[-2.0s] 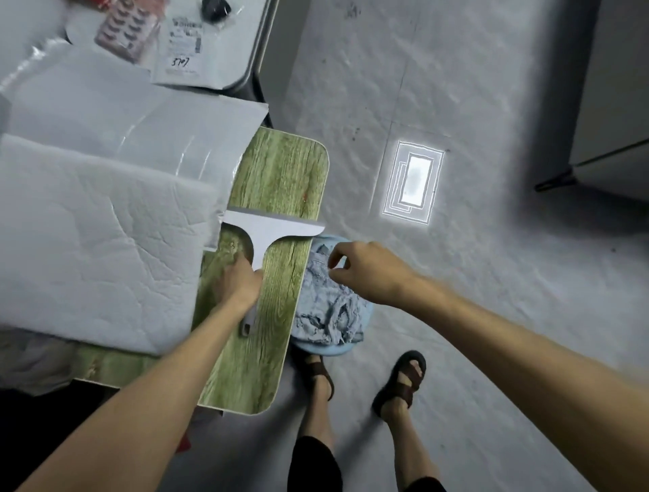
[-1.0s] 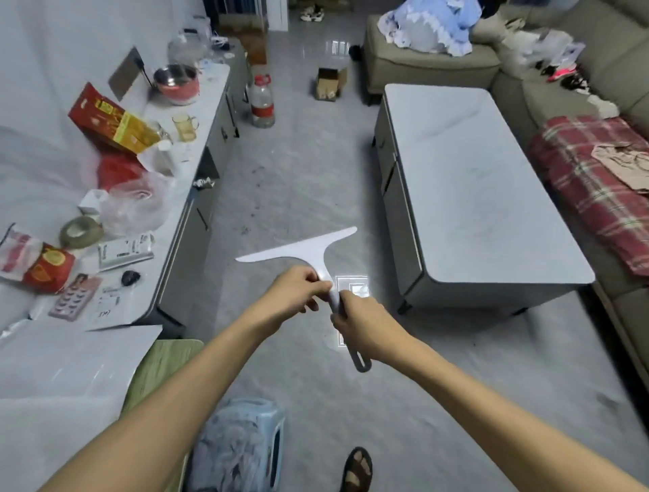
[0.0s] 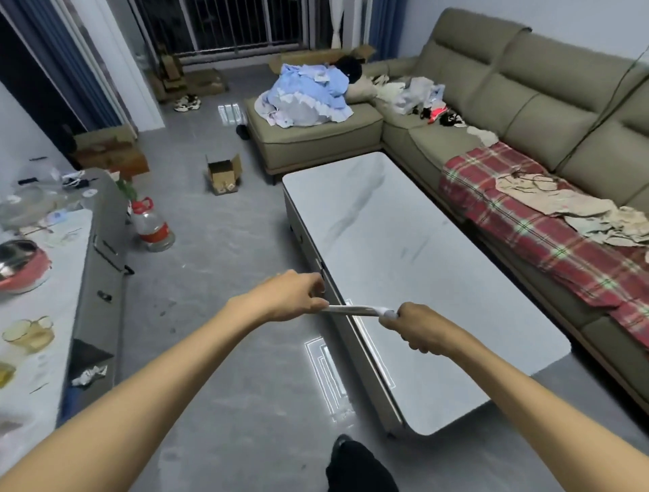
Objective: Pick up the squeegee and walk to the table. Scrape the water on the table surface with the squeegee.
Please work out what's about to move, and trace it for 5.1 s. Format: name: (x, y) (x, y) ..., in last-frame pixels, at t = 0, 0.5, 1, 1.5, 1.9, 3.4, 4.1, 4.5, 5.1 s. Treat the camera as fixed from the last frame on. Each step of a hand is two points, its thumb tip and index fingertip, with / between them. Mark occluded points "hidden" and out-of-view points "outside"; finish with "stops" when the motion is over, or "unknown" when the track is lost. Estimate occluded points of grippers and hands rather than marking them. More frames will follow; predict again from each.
white plastic squeegee: (373, 311) (349, 178) (330, 128) (345, 123) (365, 141) (388, 147) (383, 146) (366, 150) (377, 146)
left hand: (328, 302)/(322, 291) (326, 162)/(323, 162) (299, 117)/(299, 120) (321, 108)/(320, 111) (336, 138)/(336, 139) (339, 163)/(345, 163) (339, 162)/(344, 162) (337, 160)/(342, 160) (330, 155)/(331, 154)
right hand: (384, 316)/(403, 331) (359, 182)/(366, 189) (339, 136)/(341, 142) (351, 124)/(350, 127) (365, 141)/(364, 146) (388, 152)/(385, 150) (380, 149)/(381, 152) (362, 158)/(367, 155) (373, 149)/(375, 152)

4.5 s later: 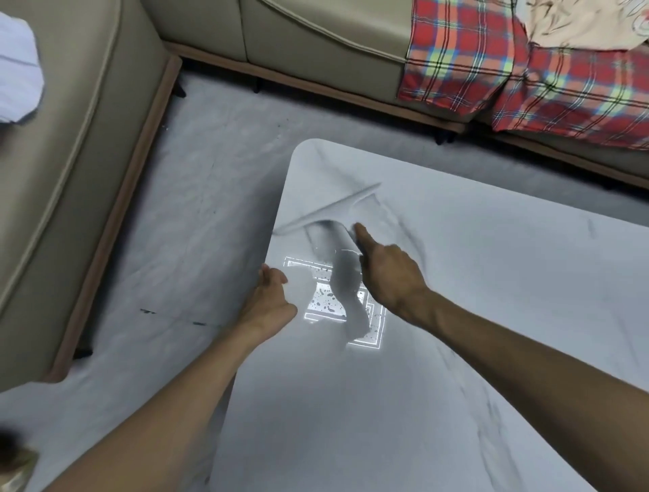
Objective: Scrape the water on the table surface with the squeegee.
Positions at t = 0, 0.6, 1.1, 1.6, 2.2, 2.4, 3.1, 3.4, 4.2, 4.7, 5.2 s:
white plastic squeegee: (340, 215) (365, 181) (342, 302) (280, 355) (402, 356) (366, 369) (391, 391) (275, 466) outside (314, 490) outside
left hand: (285, 307)/(283, 281) (245, 311)/(248, 308) (253, 342)/(250, 314) (234, 336)/(227, 312) (267, 362)/(266, 328) (256, 350)/(248, 327) (248, 386)/(243, 355) (218, 405)/(213, 388) (185, 479)/(180, 461) (220, 488)/(213, 463) outside/(234, 464)
right hand: (375, 265)/(361, 230) (373, 208)/(374, 201) (396, 338)/(375, 307) (327, 364)/(305, 346) (461, 374)/(434, 353) (412, 388)/(388, 364) (451, 409)/(423, 377) (324, 461)/(297, 441) outside (375, 488)/(345, 465) outside

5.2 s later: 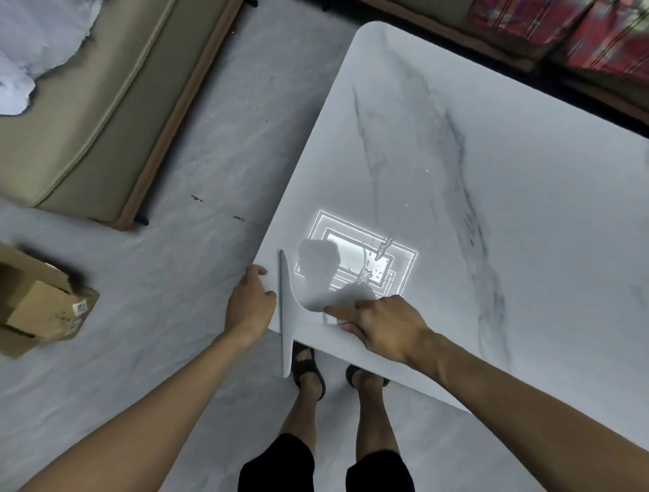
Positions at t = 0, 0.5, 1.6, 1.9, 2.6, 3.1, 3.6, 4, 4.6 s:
white plastic squeegee: (295, 317) (430, 326) (477, 323) (363, 357) (473, 267) (515, 99) (451, 140) (512, 184) (514, 126)
left hand: (264, 293)/(264, 274) (318, 319)/(318, 293) (319, 305)/(318, 295) (303, 293)/(300, 281) (358, 290)/(358, 287) (375, 206)/(375, 208) (366, 211)/(362, 199) (367, 208)/(364, 199) (412, 203)/(412, 194)
right hand: (345, 321)/(326, 306) (489, 335)/(465, 317) (529, 321)/(500, 309) (403, 335)/(379, 332) (533, 274)/(509, 259) (538, 124)/(530, 115) (491, 180)/(478, 156) (571, 200)/(552, 181) (550, 165)/(541, 150)

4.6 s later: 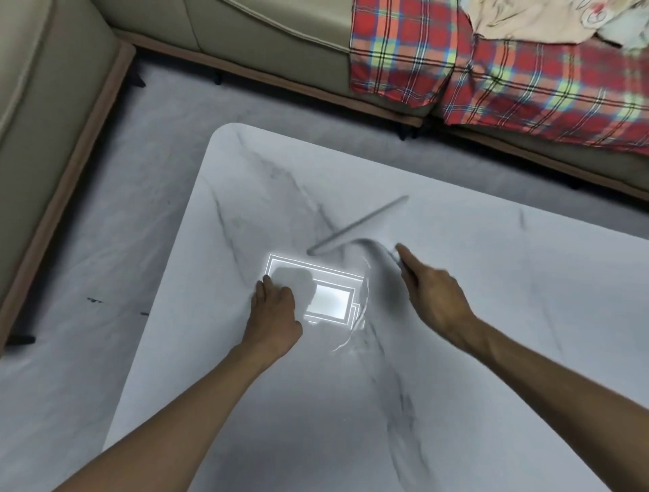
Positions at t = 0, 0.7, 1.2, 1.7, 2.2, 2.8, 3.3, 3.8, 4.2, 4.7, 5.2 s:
white plastic squeegee: (371, 230) (421, 197) (462, 223) (471, 280) (515, 204) (483, 215) (432, 273) (508, 282) (396, 216) (440, 361) (320, 475)
left hand: (289, 318)/(289, 306) (303, 309)/(298, 290) (304, 313)/(300, 298) (322, 323)/(319, 306) (334, 324)/(327, 296) (325, 329)/(327, 315) (311, 364)/(311, 346) (301, 370)/(303, 356) (286, 398)/(288, 381) (290, 400)/(288, 384) (252, 413)/(251, 433)
right hand: (410, 272)/(403, 251) (436, 230)/(435, 213) (482, 249)/(480, 236) (487, 318)/(486, 298) (514, 227)/(504, 226) (488, 238)/(478, 235) (465, 317)/(454, 290) (527, 305)/(512, 293) (406, 248)/(400, 235) (497, 399)/(477, 369) (378, 486)/(352, 460)

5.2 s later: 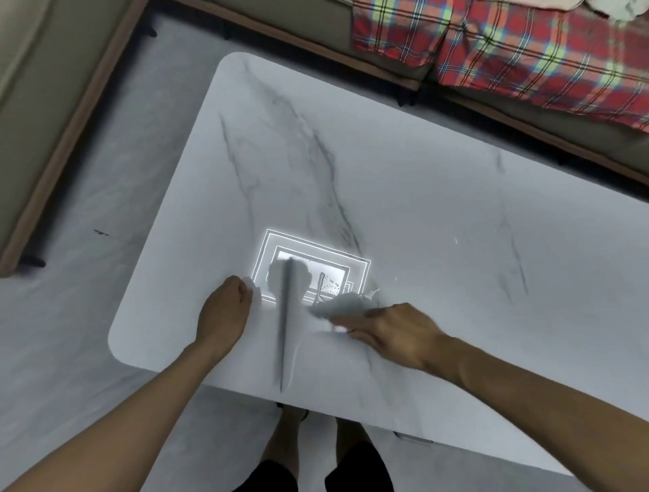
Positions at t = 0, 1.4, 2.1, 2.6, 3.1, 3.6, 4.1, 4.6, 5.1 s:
white plastic squeegee: (299, 324) (318, 381) (294, 418) (317, 358) (371, 388) (388, 401) (491, 385) (390, 439) (412, 382)
left hand: (245, 288)/(244, 303) (274, 371)/(274, 357) (235, 406)/(230, 393) (271, 394)/(273, 376) (288, 383)/(293, 367) (332, 412)/(335, 389) (394, 419)/(389, 403) (320, 428)/(320, 426) (346, 416)/(342, 395)
right hand: (347, 333)/(327, 316) (369, 381)/(346, 366) (335, 402)/(313, 391) (371, 357)/(351, 345) (426, 397)/(404, 378) (444, 403)/(421, 387) (542, 383)/(516, 370) (423, 418)/(397, 409) (461, 377)/(436, 367)

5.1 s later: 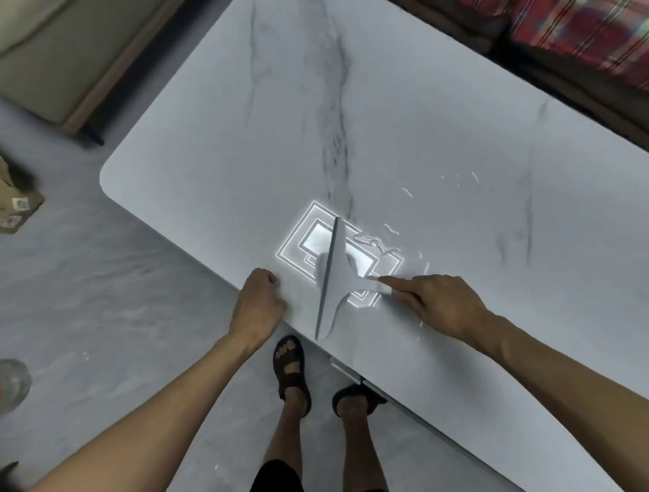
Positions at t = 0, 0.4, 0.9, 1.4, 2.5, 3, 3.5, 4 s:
white plastic squeegee: (344, 280) (459, 294) (370, 349) (486, 334) (516, 207) (491, 140) (592, 82) (586, 177)
left hand: (273, 301)/(277, 282) (335, 311)/(333, 298) (326, 283)/(319, 285) (350, 307)/(350, 299) (374, 196)/(369, 187) (366, 190)/(364, 184) (423, 201)/(423, 190) (439, 195)/(432, 189)
right hand: (396, 289)/(376, 276) (523, 317)/(501, 298) (421, 358)/(397, 340) (547, 346)/(518, 324) (574, 224)/(552, 208) (532, 168)/(520, 160) (609, 104)/(602, 104) (615, 212)/(609, 191)

